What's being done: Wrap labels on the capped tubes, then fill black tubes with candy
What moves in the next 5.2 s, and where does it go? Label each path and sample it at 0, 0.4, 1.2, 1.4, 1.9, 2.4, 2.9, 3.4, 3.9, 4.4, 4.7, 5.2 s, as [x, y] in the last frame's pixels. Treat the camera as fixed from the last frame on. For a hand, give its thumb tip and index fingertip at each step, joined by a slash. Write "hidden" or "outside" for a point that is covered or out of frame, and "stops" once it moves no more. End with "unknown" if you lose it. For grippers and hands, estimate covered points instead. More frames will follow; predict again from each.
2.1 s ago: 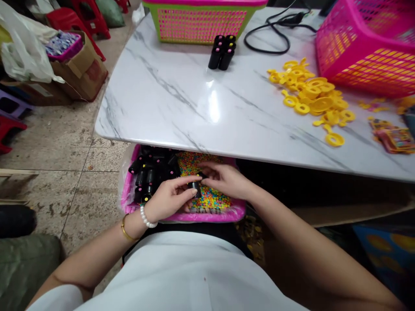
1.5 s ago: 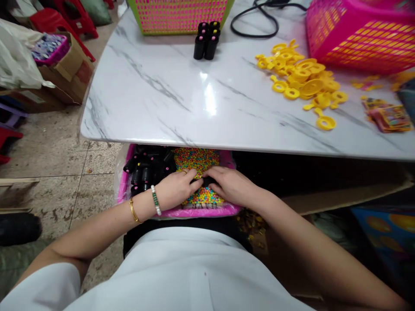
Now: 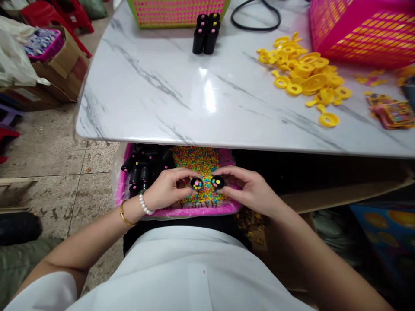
black candy tube: [196, 183] [191, 185] [200, 183] [174, 155] [167, 41] [194, 32] [198, 36] [197, 28] [196, 18] stops
black candy tube: [218, 182] [209, 180] [218, 187] [244, 163] [229, 33] [216, 27] [212, 31] [210, 25] [208, 16] stops
left hand: [192, 189]/[199, 179] [187, 185]/[189, 183] [194, 190]/[205, 180] [170, 152]/[176, 135] [173, 39]/[170, 43] [191, 28]/[189, 35] [191, 21]/[189, 28] unknown
right hand: [218, 187]/[212, 177] [214, 180]/[202, 176] [218, 195]/[211, 182] [239, 160]/[238, 143] [226, 24]/[227, 30] [217, 20]/[218, 22] [217, 17]/[217, 22] unknown

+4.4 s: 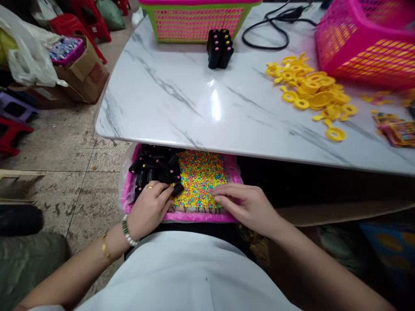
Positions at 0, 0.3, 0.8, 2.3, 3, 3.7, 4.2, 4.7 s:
black candy tube: [176, 188] [175, 191] [173, 195] [188, 190] [196, 190] [188, 192] [194, 197] [191, 191]
black candy tube: hidden hidden [183, 180] [209, 185] [211, 190] stops
left hand: [173, 202]/[177, 194] [183, 197]/[180, 192] [175, 200]/[176, 191] [185, 189]/[185, 189] [195, 197]/[196, 184] [183, 195]/[193, 188] [186, 198]/[197, 190] [190, 199]/[194, 185]
right hand: [221, 195]/[214, 196] [189, 179]/[182, 178] [192, 183]/[187, 177] [212, 184]/[206, 181] [209, 196]/[204, 186] [213, 192]/[207, 182] [213, 192]/[207, 182] [210, 195]/[206, 183]

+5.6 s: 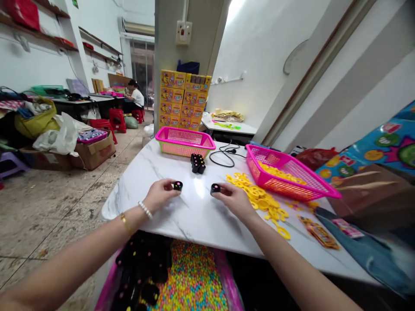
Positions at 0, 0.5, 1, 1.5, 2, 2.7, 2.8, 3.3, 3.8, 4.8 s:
black candy tube: [178, 186] [188, 158] stops
black candy tube: [215, 189] [207, 160] stops
black candy tube: hidden hidden hidden [151, 293] [168, 298] [171, 293] [171, 296] [177, 299] [171, 299] [169, 297]
black candy tube: hidden hidden hidden hidden [177, 282] [189, 287] [191, 288] [191, 297] stops
left hand: [178, 193]/[178, 185] [190, 156]/[187, 157] [180, 166]/[179, 165] [146, 295]/[152, 287] [164, 309]/[166, 294] [169, 302]/[169, 292] [169, 303]/[170, 292] [172, 302]/[171, 303] [167, 310]/[175, 295] [166, 306]/[172, 293]
right hand: [213, 194]/[213, 187] [207, 158]/[209, 159] [213, 165]/[217, 163] [176, 288]/[169, 287] [191, 275]/[193, 275] [205, 289]/[192, 279] [199, 294]/[182, 275] [194, 300]/[192, 301] [200, 290]/[187, 275] [194, 305]/[184, 295]

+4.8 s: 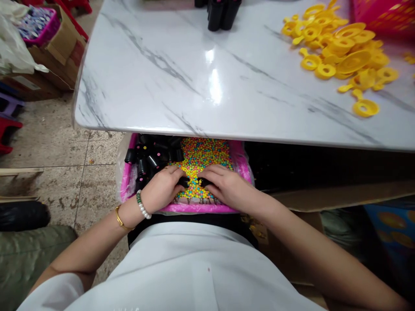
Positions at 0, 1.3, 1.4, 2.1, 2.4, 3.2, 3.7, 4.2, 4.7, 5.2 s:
black candy tube: [184, 181] [189, 187] [189, 188] [185, 186] [186, 184] [180, 177] [174, 174] [187, 181] [183, 175] [183, 180]
black candy tube: [206, 181] [207, 184] [209, 185] [210, 180] [201, 185] [220, 167] [216, 173] [214, 177] [209, 177] [213, 182]
left hand: [182, 186]/[186, 179] [184, 190]/[189, 181] [184, 192]/[189, 182] [181, 189]/[188, 181] [185, 186]/[193, 176] [177, 178]/[186, 171] [171, 177]/[179, 171] [181, 186]/[186, 174] [181, 183]/[188, 167] [178, 185]/[188, 177]
right hand: [207, 184]/[198, 179] [208, 190]/[205, 179] [209, 190]/[206, 179] [214, 186]/[207, 176] [204, 190]/[198, 180] [219, 174]/[216, 158] [218, 179]/[213, 164] [217, 183]/[212, 165] [213, 185]/[209, 167] [215, 187]/[212, 171]

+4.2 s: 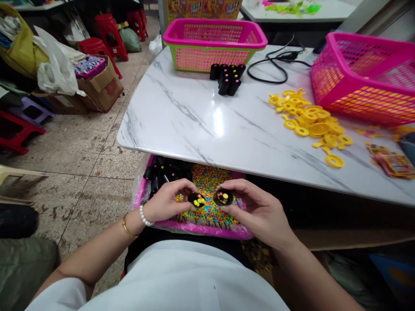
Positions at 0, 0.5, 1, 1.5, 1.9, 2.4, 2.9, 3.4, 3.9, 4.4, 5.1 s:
black candy tube: [197, 200] [195, 194] [191, 200] [190, 204] [191, 208] [189, 198] [191, 102] [212, 72] [215, 73] stops
black candy tube: [223, 198] [218, 198] [221, 202] [221, 204] [219, 204] [224, 203] [250, 110] [244, 75] stops
left hand: [190, 205]/[196, 194] [192, 201]/[199, 188] [186, 204]/[196, 198] [186, 202]/[192, 204] [188, 205]/[194, 207] [189, 207]/[191, 193] [193, 110]/[192, 102] [216, 74]/[211, 77] [200, 99]/[200, 99] [184, 202]/[186, 199] [173, 215]/[178, 215]
right hand: [224, 204]/[221, 189] [220, 206]/[218, 190] [221, 208]/[220, 194] [222, 210]/[219, 197] [219, 210]/[216, 198] [224, 210]/[222, 196] [246, 116]/[248, 107] [244, 71]/[246, 73] [245, 103]/[249, 95] [210, 200]/[207, 200] [195, 191]/[186, 181]

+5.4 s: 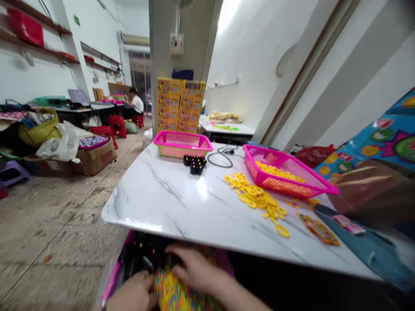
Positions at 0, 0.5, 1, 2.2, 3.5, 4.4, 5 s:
black candy tube: hidden [168, 292] [172, 291] [168, 300] [167, 299] [167, 298] [175, 290]
black candy tube: [172, 260] [193, 288] [197, 287] [192, 294] [193, 298] [196, 298] [209, 284]
left hand: [152, 304]/[164, 303] [163, 299]/[167, 292] [164, 280]/[180, 278] [164, 296]/[174, 295] [162, 309]/[169, 292] [162, 300]/[170, 288] [166, 294]/[181, 284]
right hand: [179, 268]/[167, 254] [198, 293]/[188, 286] [202, 292]/[193, 283] [196, 294]/[186, 290] [196, 305]/[189, 292] [201, 304]/[194, 290] [216, 289]/[203, 272]

